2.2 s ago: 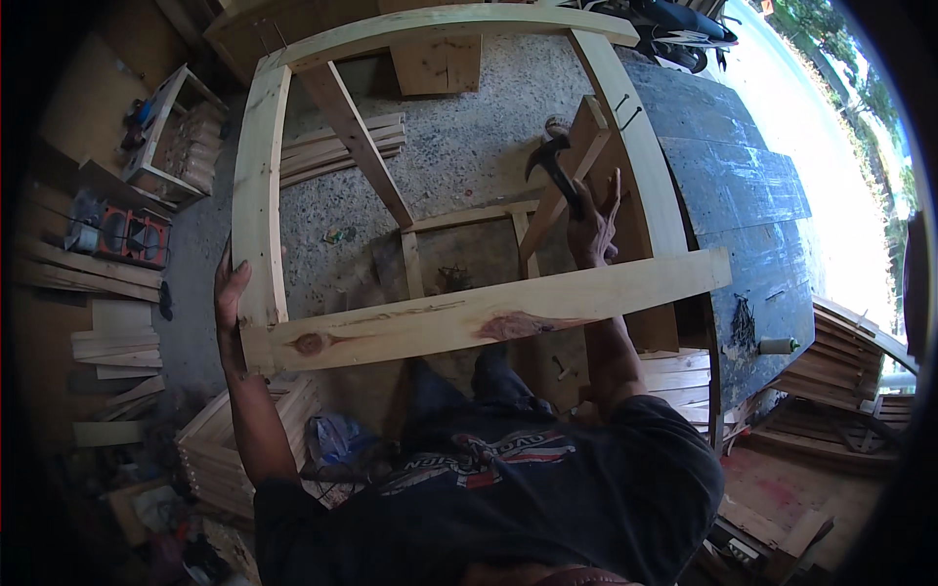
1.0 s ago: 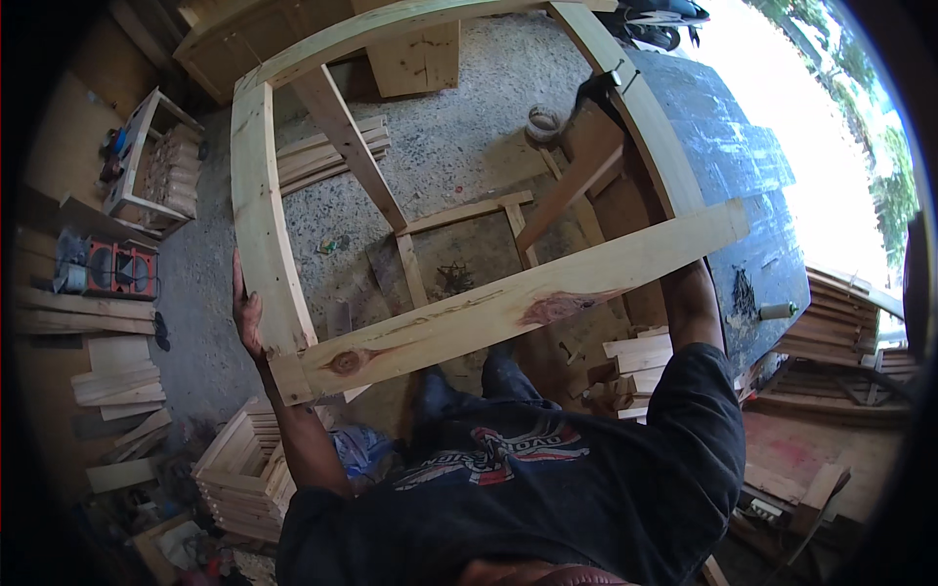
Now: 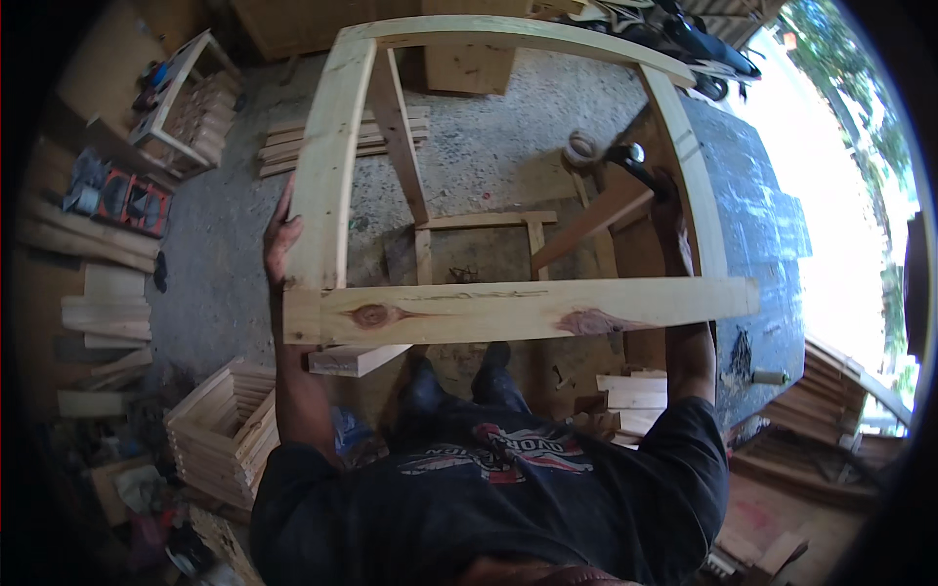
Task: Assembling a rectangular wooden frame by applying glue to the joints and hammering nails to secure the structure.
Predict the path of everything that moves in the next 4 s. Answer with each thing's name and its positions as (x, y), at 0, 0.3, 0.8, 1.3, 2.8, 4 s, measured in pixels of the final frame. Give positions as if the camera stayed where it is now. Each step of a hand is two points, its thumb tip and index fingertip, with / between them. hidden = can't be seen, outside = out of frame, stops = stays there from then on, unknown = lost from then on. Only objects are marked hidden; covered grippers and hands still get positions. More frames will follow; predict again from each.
claw hammer: (639, 168) (626, 215) (508, 435) (412, 341) (445, 340) (462, 332)
rectangular wooden frame: (501, 193) (511, 207) (479, 246) (416, 233) (407, 248) (401, 248)
left hand: (295, 219)/(299, 171) (291, 211)/(306, 167) (296, 196)/(331, 173) (300, 174)/(335, 154) (378, 334)/(328, 265) (376, 329)/(335, 266)
right hand: (659, 183)/(655, 166) (658, 222)/(657, 199) (510, 385)/(520, 353) (451, 325)/(396, 280) (485, 320)/(425, 289) (491, 324)/(435, 285)

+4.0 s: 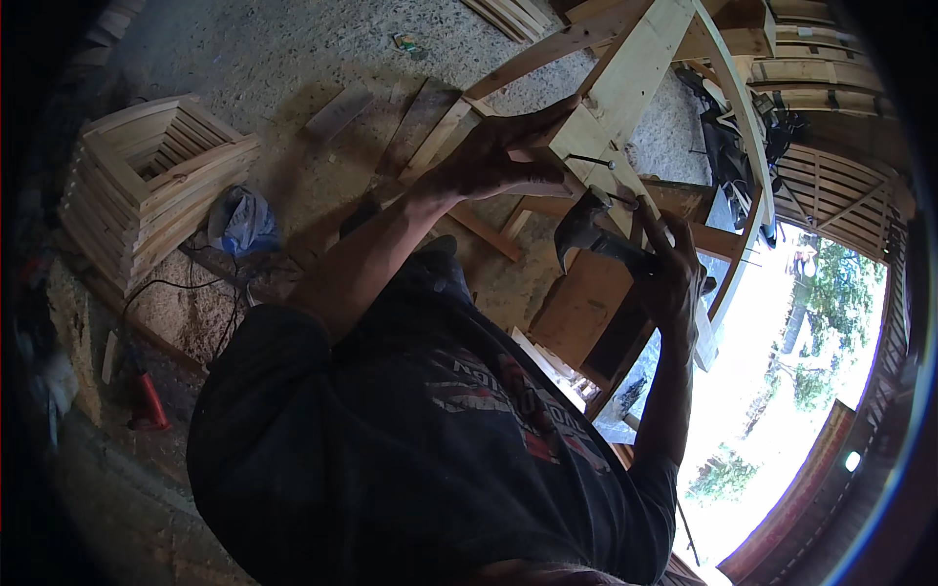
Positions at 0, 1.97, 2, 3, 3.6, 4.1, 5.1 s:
claw hammer: (613, 246) (788, 319) (805, 398) (624, 222) (780, 462) (612, 219) (597, 328)
rectangular wooden frame: (652, 161) (664, 180) (664, 186) (673, 194) (663, 188) (663, 197) (646, 217)
left hand: (553, 183)/(564, 101) (548, 179)/(576, 108) (548, 179)/(578, 109) (552, 182)/(583, 113) (553, 175)/(580, 105) (549, 178)/(575, 101) (604, 98)/(590, 85)
right hand: (631, 258)/(642, 204) (709, 340)/(719, 310) (737, 352)/(738, 327) (629, 299)/(652, 261) (683, 335)/(698, 321) (622, 300)/(647, 254) (583, 317)/(582, 310)

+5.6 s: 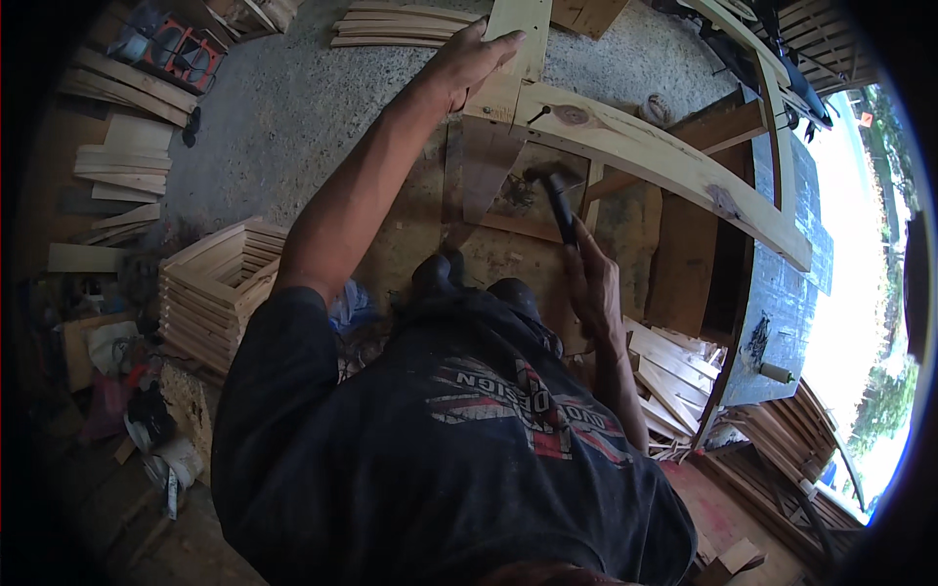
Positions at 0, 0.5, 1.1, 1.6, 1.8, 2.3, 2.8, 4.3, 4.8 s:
claw hammer: (563, 214) (534, 216) (598, 245) (757, 273) (573, 266) (605, 207) (604, 222) (886, 379) (605, 170)
rectangular wooden frame: (638, 117) (638, 113) (641, 127) (645, 135) (641, 135) (641, 130) (637, 125) (645, 126) (646, 125)
left hand: (523, 45)/(517, 39) (546, 60)/(519, 20) (549, 69)/(525, 30) (553, 71)/(532, 26) (549, 69)/(522, 27) (534, 56)/(509, 20) (526, 53)/(499, 19) (539, 63)/(509, 19) (530, 53)/(505, 15)
right hand: (571, 248)/(579, 216) (580, 238)/(566, 212) (635, 249)/(625, 223) (728, 257)/(735, 241) (595, 293)/(600, 262) (595, 200)/(590, 203) (588, 161)/(570, 172) (840, 298)/(879, 280) (642, 237)/(642, 202)

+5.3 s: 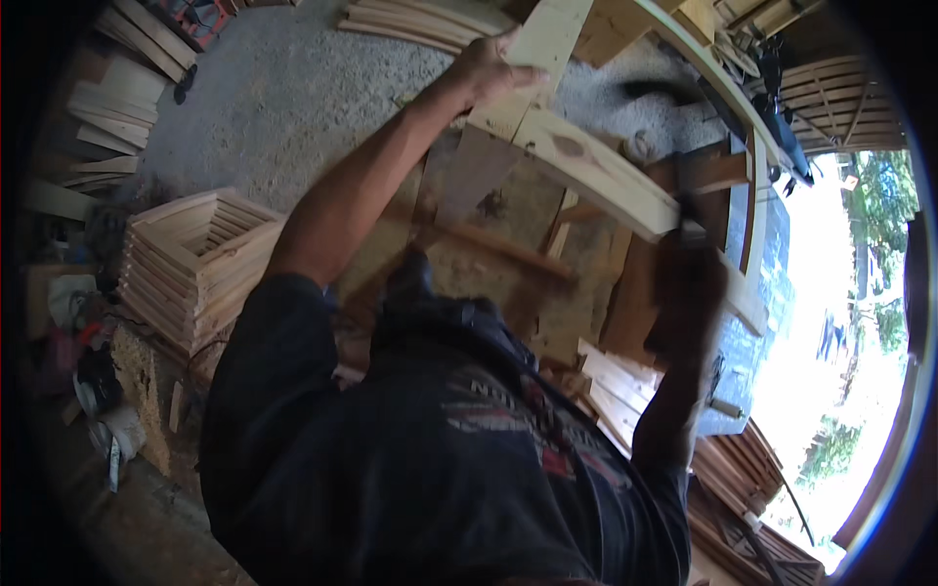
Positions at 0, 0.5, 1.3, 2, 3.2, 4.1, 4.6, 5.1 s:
claw hammer: (683, 168) (862, 329) (635, 275) (467, 282) (424, 56) outside outside (523, 3)
rectangular wooden frame: (633, 146) (633, 157) (632, 152) (606, 152) (606, 152) (605, 134) (606, 125) (628, 102)
left hand: (542, 81)/(520, 31) (547, 81)/(525, 36) (524, 54)/(523, 56) (331, 21)/(336, 26) (675, 37)/(665, 56) (716, 100)/(705, 115) (717, 91)/(708, 111) outside/(597, 0)
right hand: (675, 253)/(685, 226) (787, 281)/(770, 272) (593, 294)/(595, 297) (460, 293)/(465, 297) (471, 65)/(477, 89) outside/(537, 6) stops

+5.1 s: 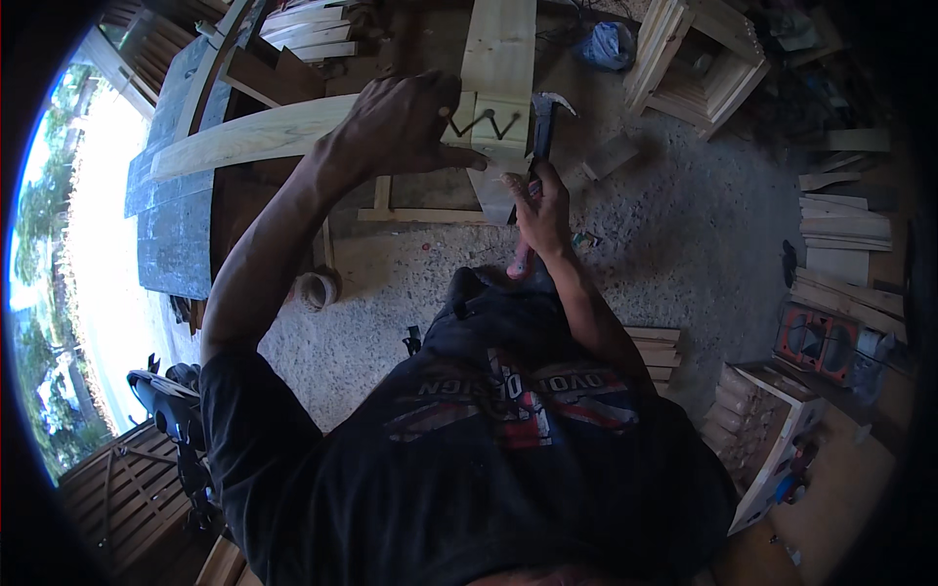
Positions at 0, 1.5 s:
rectangular wooden frame: (366, 110) (367, 73)

